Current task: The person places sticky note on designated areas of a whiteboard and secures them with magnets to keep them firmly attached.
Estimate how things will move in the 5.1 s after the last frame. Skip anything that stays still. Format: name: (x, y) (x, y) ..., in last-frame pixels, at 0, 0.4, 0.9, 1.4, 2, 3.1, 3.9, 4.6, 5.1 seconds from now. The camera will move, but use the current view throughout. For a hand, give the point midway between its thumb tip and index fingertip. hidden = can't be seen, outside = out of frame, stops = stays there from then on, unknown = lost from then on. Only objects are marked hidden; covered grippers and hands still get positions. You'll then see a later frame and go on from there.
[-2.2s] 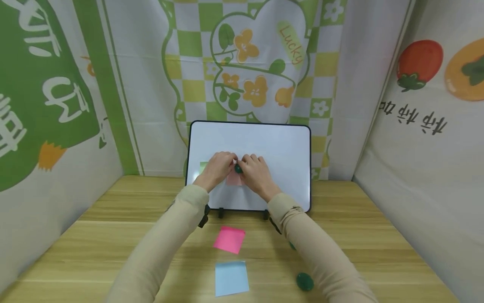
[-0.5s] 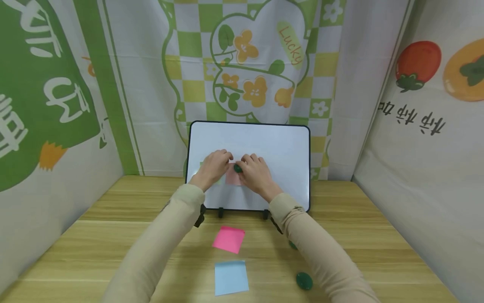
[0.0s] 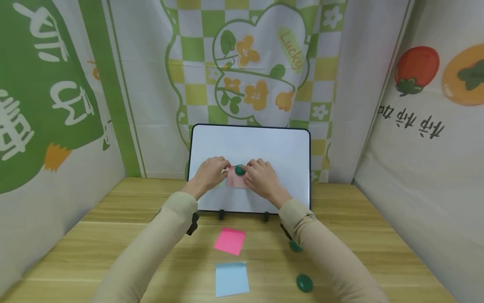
left hand: (224, 169) (223, 175) (220, 181) (220, 191) (220, 205) (222, 228) (219, 240) (218, 256) (218, 260)
right hand: (237, 171) (240, 178) (242, 184) (246, 190) (253, 199) (264, 214) (270, 228) (272, 249) (279, 261)

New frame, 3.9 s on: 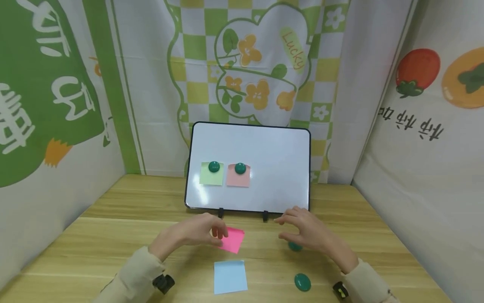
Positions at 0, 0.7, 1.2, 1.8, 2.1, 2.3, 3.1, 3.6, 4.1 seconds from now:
round green magnet: (302, 282) (302, 282) (302, 282) (302, 282) (301, 281) (302, 282) (299, 279) (297, 273) (295, 268)
left hand: (219, 238) (217, 254) (217, 258) stops
right hand: (270, 227) (272, 248) (278, 260) (288, 275) (290, 279) (291, 281) (291, 277) (287, 271) (284, 266)

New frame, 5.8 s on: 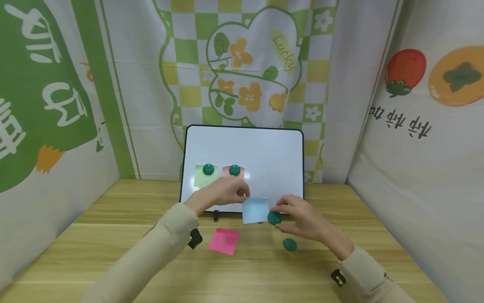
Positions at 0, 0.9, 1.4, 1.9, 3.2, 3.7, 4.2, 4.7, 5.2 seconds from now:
light blue sticky note: (256, 210) (261, 185) (261, 180) stops
round green magnet: (275, 218) (268, 186) (265, 174) (261, 170) stops
left hand: (240, 197) (249, 173) (249, 168) (248, 166) (246, 165) (244, 167) (242, 173) (237, 181) (228, 193)
right hand: (266, 217) (261, 187) (258, 176) (254, 171) (253, 170) (255, 170) (259, 174) (262, 184) (267, 193)

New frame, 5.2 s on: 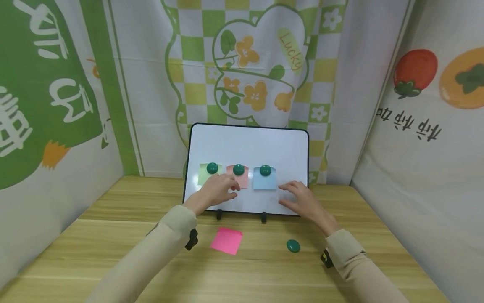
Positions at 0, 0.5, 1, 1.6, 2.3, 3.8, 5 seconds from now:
left hand: (232, 192) (221, 210) (217, 215) (215, 219) (217, 225) (215, 231) (221, 223)
right hand: (271, 193) (275, 206) (279, 219) (283, 226) (284, 237) (285, 244) (285, 241)

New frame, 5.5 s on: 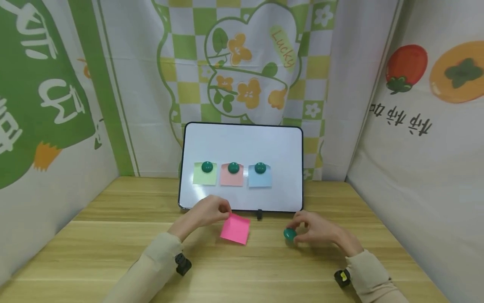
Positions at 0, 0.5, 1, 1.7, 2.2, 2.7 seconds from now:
hot pink sticky note: (235, 228) (251, 215) (267, 202) (281, 187) (289, 179) hidden
round green magnet: (290, 234) (290, 225) (291, 210) (292, 186) (293, 172) hidden
left hand: (224, 214) (238, 202) (253, 189) (265, 175) (272, 168) unknown
right hand: (282, 232) (282, 224) (283, 209) (285, 187) (286, 173) unknown

